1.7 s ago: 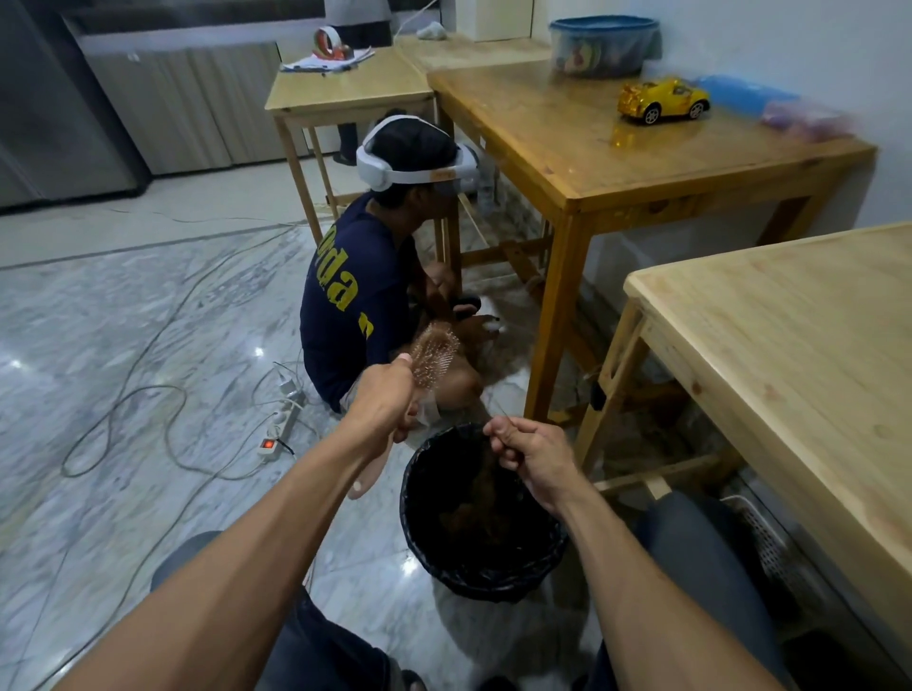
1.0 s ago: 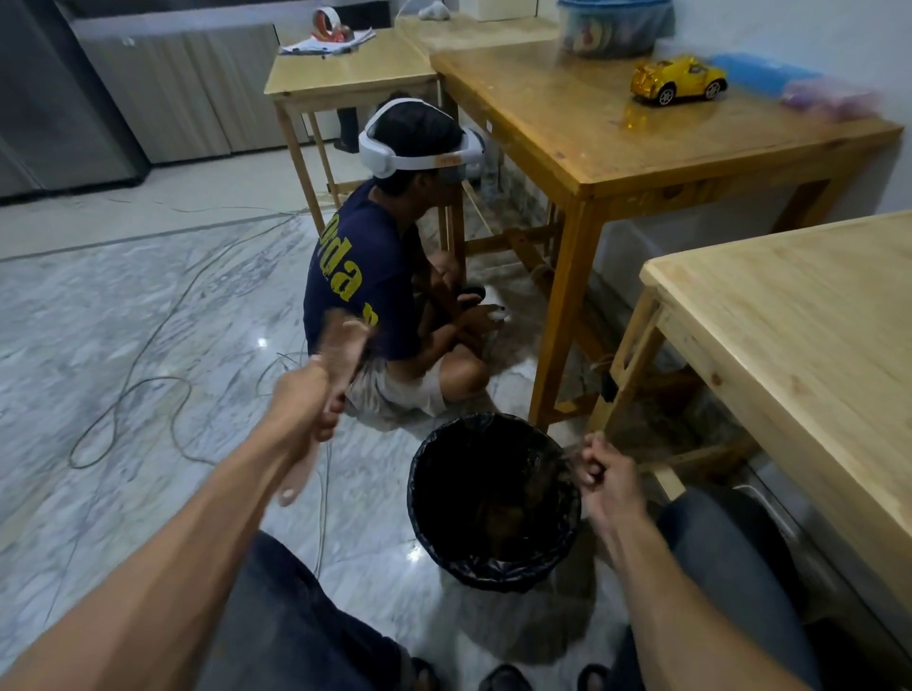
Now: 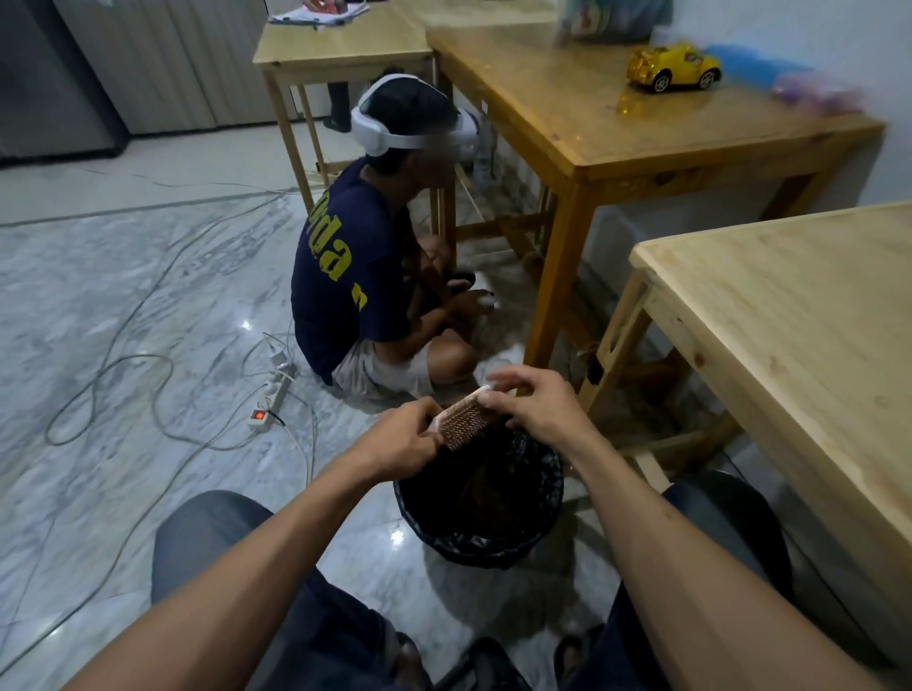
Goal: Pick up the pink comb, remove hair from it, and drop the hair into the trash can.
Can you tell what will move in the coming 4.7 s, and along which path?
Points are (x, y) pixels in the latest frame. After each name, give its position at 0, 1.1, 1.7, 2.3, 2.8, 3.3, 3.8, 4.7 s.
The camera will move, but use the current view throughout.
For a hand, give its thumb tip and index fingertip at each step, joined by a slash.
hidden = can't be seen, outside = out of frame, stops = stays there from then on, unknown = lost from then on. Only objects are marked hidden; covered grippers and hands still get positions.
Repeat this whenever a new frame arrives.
pink comb: (447, 426) (448, 398) (455, 392) (449, 381) (468, 379) (451, 389) (424, 378) (408, 382)
clump of brown hair: (467, 420) (478, 415) (459, 423) (481, 436) (462, 417) (493, 455) (457, 451) (476, 494)
left hand: (444, 436)/(444, 428) (445, 407)/(446, 387) (433, 422)/(453, 373) (417, 417)/(437, 359) (442, 408)/(455, 378) (418, 423)/(434, 387) (401, 405)/(412, 373) (378, 416)/(391, 386)
right hand: (483, 393)/(485, 380) (489, 378)/(487, 387) (473, 394)/(480, 371) (486, 398)/(481, 405) (478, 381)/(477, 374) (485, 388)/(483, 418) (487, 410)/(504, 396) (499, 387)/(492, 404)

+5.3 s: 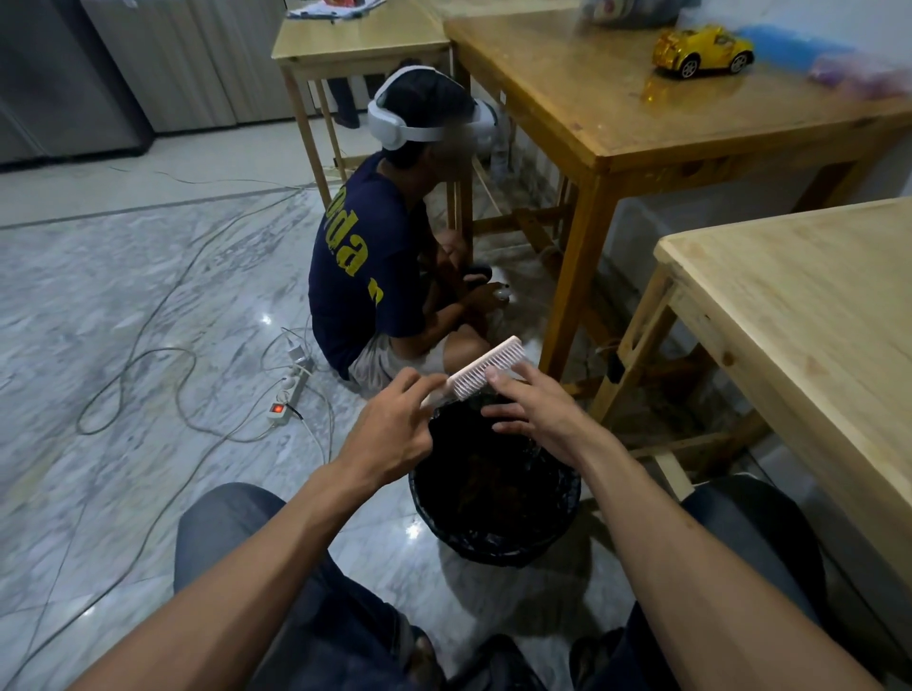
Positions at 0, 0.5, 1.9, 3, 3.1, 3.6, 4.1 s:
pink comb: (465, 382) (456, 388) (444, 382) (454, 376) (463, 376) (462, 366) (492, 320)
left hand: (430, 410)/(443, 382) (422, 415)/(441, 383) (408, 411)/(428, 385) (432, 393)/(443, 373) (440, 395)/(450, 374) (447, 395)/(446, 364) (479, 359)/(474, 339)
right hand: (481, 375)/(488, 370) (494, 394)/(506, 423) (516, 395)/(515, 420) (491, 402)/(510, 376) (487, 388)/(493, 383) (501, 366)/(497, 365) (531, 296)/(529, 300)

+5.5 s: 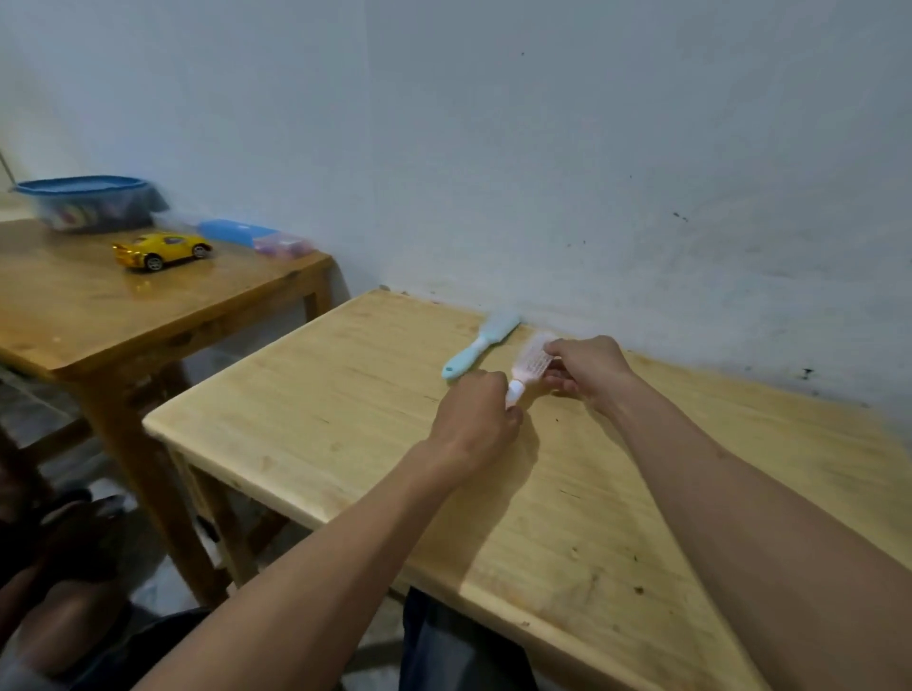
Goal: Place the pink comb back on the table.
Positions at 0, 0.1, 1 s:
pink comb: (523, 373) (527, 371) (531, 349)
left hand: (509, 406)/(495, 414) (516, 399)/(504, 404) (521, 354)/(520, 361)
right hand: (548, 350)/(549, 359) (550, 347)/(552, 357) (556, 326)/(561, 340)

